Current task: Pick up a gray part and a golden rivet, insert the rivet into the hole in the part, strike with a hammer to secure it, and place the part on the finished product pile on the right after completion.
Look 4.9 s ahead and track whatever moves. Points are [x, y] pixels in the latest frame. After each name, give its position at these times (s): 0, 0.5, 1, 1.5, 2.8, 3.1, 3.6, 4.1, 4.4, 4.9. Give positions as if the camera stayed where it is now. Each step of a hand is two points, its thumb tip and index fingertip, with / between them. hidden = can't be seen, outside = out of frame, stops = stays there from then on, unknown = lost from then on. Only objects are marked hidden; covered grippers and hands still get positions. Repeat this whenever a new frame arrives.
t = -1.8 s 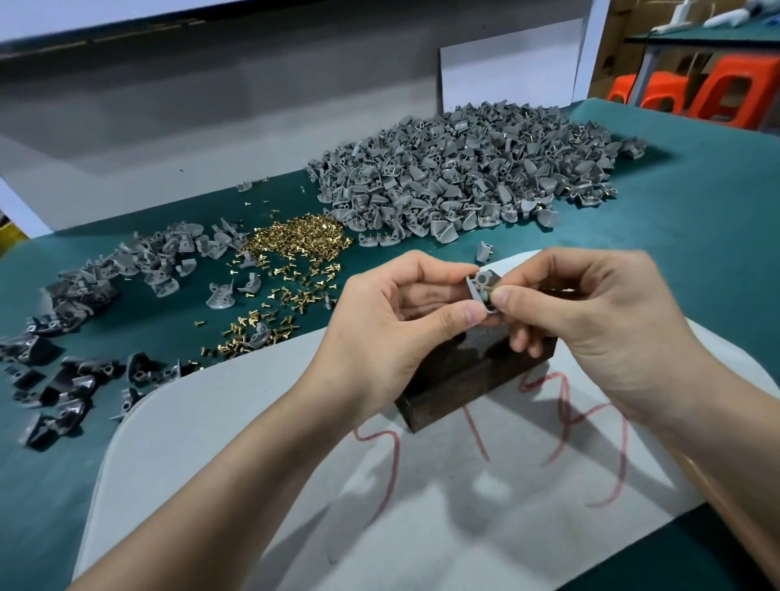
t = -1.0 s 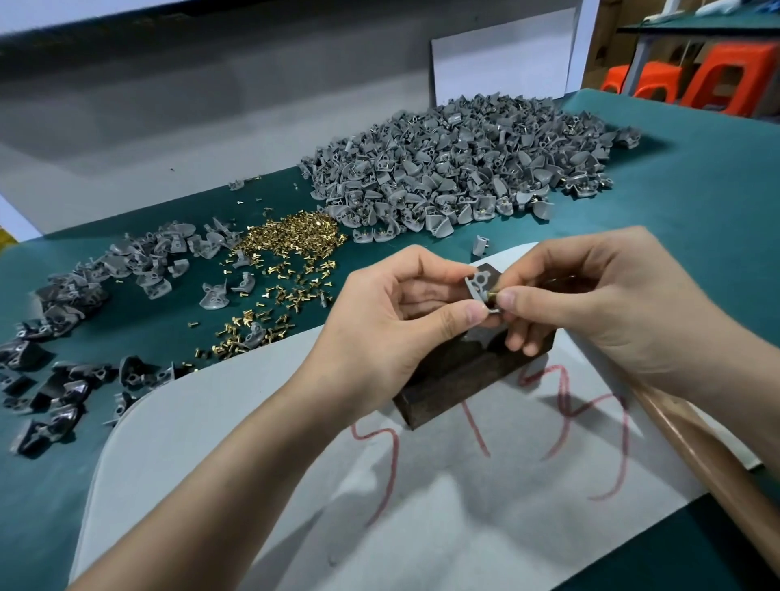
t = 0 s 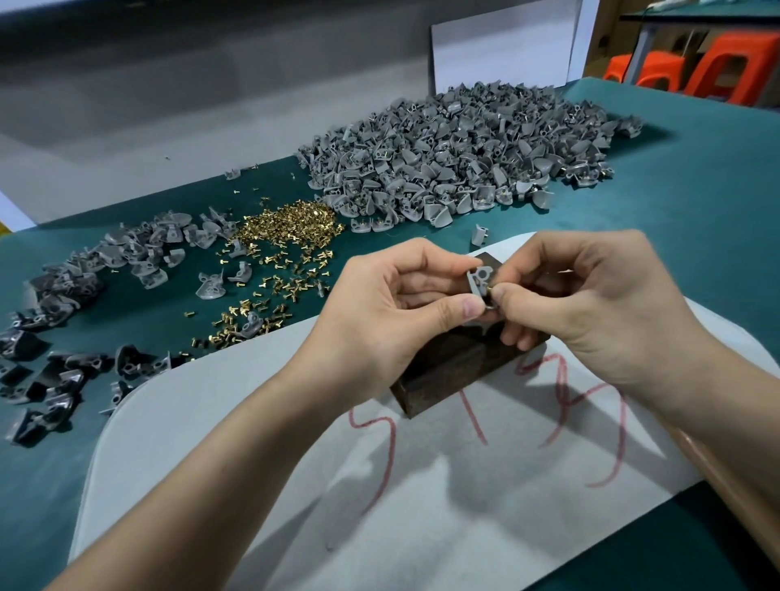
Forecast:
wooden-handled hammer: [695, 451] [695, 451] [695, 451] [695, 451] [706, 400] [704, 373] [705, 369] [694, 367] [678, 407] [691, 400]
gray plastic part: [480, 281] [482, 280] [482, 275] [480, 274] [450, 301] [448, 300] [446, 299] [455, 296] [455, 303] [449, 302]
golden rivet: [492, 286] [493, 283] [494, 280] [492, 280] hidden hidden hidden [451, 292] stops
left hand: [485, 314]/[486, 273] [482, 314]/[485, 278] [484, 306]/[482, 267] [483, 299]/[478, 264] [449, 303]/[439, 305] [444, 304]/[440, 305] [443, 301]/[439, 306] [441, 300]/[439, 304] stops
right hand: [479, 294]/[494, 303] [483, 291]/[494, 302] [503, 272]/[503, 289] [487, 286]/[499, 287] [478, 268]/[522, 272] [488, 259]/[527, 257] [461, 225]/[506, 275] [467, 204]/[510, 250] [452, 228]/[507, 264] [454, 232]/[510, 269]

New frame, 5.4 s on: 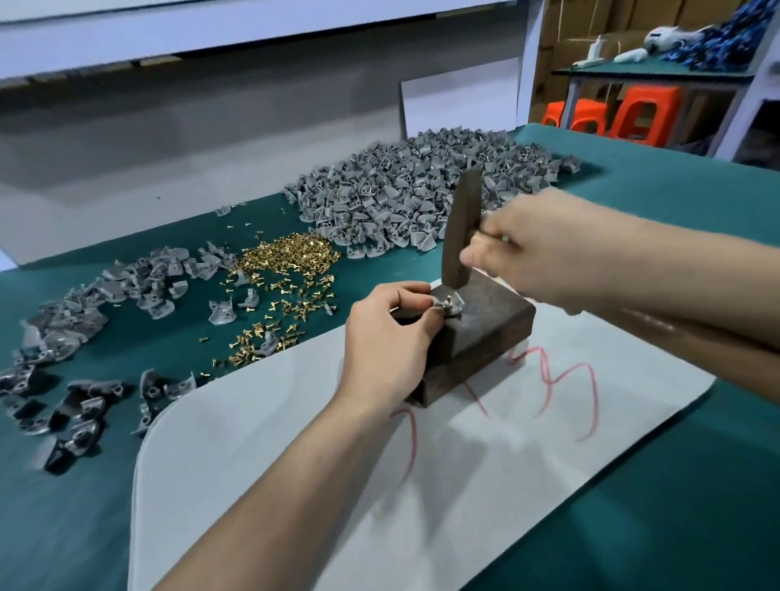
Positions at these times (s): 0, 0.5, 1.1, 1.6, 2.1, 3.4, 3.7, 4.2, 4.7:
wooden-handled hammer: [640, 327] [615, 308] [590, 350] [596, 352] [598, 354] [638, 363] stops
gray plastic part: hidden hidden hidden hidden hidden [478, 284] [491, 275] [504, 264] [487, 292]
left hand: [437, 310]/[438, 312] [441, 312]/[444, 315] [429, 150]/[413, 163] [277, 277]/[279, 277] [248, 266]/[261, 271] [477, 276]/[479, 277] [484, 256]/[489, 256] [505, 242]/[495, 239] [462, 271]/[468, 264]
right hand: [458, 239]/[503, 269] [507, 205]/[510, 240] [500, 284]/[537, 310] [503, 277]/[547, 308] [500, 278]/[547, 311] [482, 269]/[482, 253] [492, 262]/[503, 236] [501, 255]/[510, 234] [501, 268]/[510, 263]

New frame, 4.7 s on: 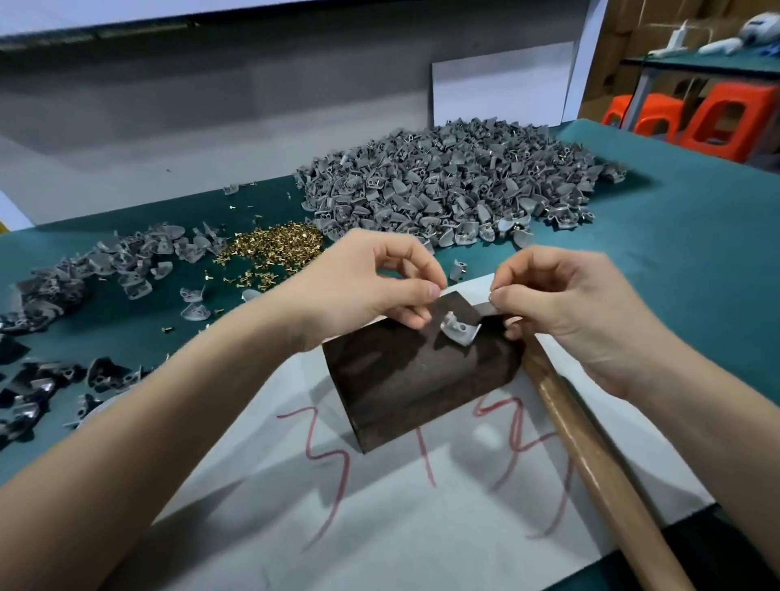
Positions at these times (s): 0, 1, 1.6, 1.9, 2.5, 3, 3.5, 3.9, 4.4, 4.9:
gray plastic part: [459, 329] [469, 318] [478, 289] [478, 283] [474, 278] [477, 280] [479, 281] stops
left hand: [435, 299]/[440, 293] [460, 324]/[462, 311] [470, 300]/[480, 277] [469, 288]/[484, 271] [470, 294]/[483, 265] [474, 297]/[487, 267] [474, 298]/[489, 267] stops
right hand: [484, 301]/[491, 298] [522, 291]/[524, 294] [482, 286]/[491, 292] [480, 281]/[490, 289] [481, 281]/[487, 286] [481, 287]/[487, 292] [481, 289]/[485, 293] [482, 291]/[486, 295] stops

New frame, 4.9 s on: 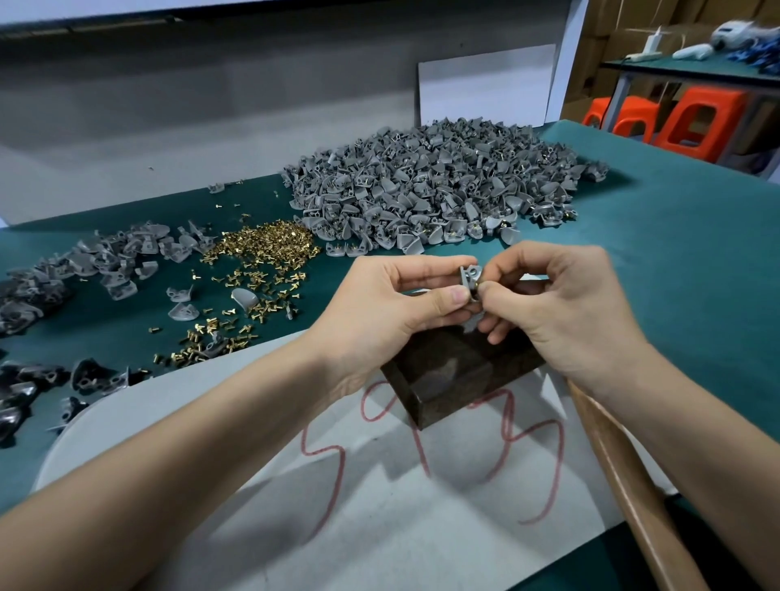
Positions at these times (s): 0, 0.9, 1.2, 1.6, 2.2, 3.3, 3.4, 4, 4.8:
wooden-handled hammer: [612, 447] [612, 439] [613, 440] [702, 364] [671, 426] [686, 494] [687, 468] [692, 440] [623, 409]
gray plastic part: [470, 280] [470, 286] [457, 292] [460, 330] [449, 322] [452, 328] [449, 327] stops
golden rivet: [477, 286] [480, 285] [457, 292] hidden hidden hidden hidden [450, 317] [447, 314]
left hand: [464, 297]/[477, 260] [467, 306]/[474, 279] [461, 304]/[454, 290] [451, 322]/[464, 313] [450, 329]/[449, 317] [439, 331]/[439, 335] [440, 332]/[440, 336] [438, 326]/[435, 330] [435, 328]/[438, 336]
right hand: [471, 290]/[478, 293] [534, 304]/[568, 341] [524, 307]/[565, 327] [555, 251]/[565, 263] [485, 262]/[525, 328] [460, 252]/[501, 303] [466, 262]/[508, 313] [458, 244]/[514, 293] [526, 271]/[544, 315]

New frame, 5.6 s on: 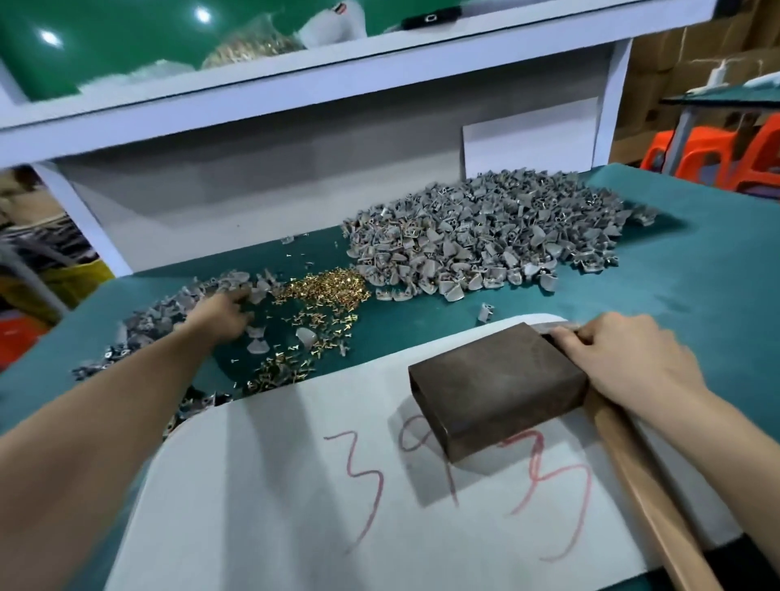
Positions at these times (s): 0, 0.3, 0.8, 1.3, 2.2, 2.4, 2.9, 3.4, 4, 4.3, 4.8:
wooden-handled hammer: [628, 457] [627, 464] [628, 465] [625, 485] stops
left hand: [252, 311]/[253, 294] [235, 310]/[248, 300] [278, 313]/[285, 306] [331, 266]/[335, 267] [499, 317]/[508, 310] [494, 326]/[510, 304] [497, 325]/[514, 306] [499, 327]/[512, 308] [499, 329]/[512, 316] stops
right hand: [553, 316]/[573, 336] [549, 320]/[568, 341] [551, 320]/[568, 342] [557, 307]/[574, 326] [512, 319]/[513, 314] [517, 316]/[514, 317] [516, 321]/[515, 325] [512, 320]/[514, 327] stops

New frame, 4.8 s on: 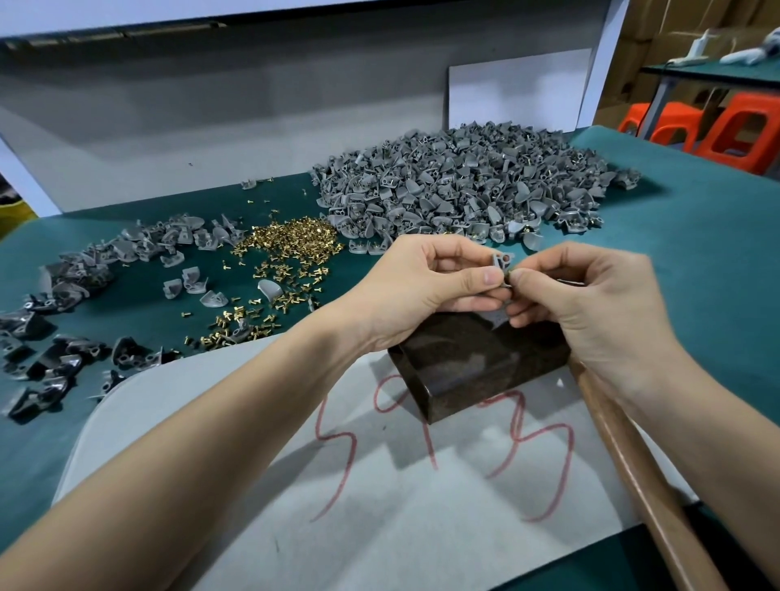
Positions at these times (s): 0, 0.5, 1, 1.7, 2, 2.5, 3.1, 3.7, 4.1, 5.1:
wooden-handled hammer: [619, 441] [619, 441] [619, 441] [619, 441] [619, 441] [619, 441] [619, 441] [708, 389] [671, 422] [661, 479]
gray plastic part: [502, 268] [502, 271] [504, 273] [503, 273] [501, 267] [502, 265] [483, 278] [444, 325] [443, 319] [447, 325]
golden rivet: hidden hidden hidden hidden hidden [511, 268] [489, 276] [445, 318] [442, 315] [443, 322]
left hand: [491, 283]/[503, 268] [492, 285]/[504, 271] [494, 287]/[508, 273] [491, 286]/[506, 274] [492, 282]/[504, 268] [491, 277]/[503, 262] [481, 284]/[479, 270] [433, 329]/[439, 324] [430, 323]/[431, 328] [430, 329]/[430, 332]
right hand: [502, 270]/[511, 277] [504, 275]/[513, 280] [507, 277]/[514, 283] [504, 278]/[512, 283] [503, 272]/[510, 277] [509, 268]/[514, 270] [564, 281]/[563, 294] [587, 281]/[602, 284] [487, 309]/[503, 284] [468, 280]/[509, 319]

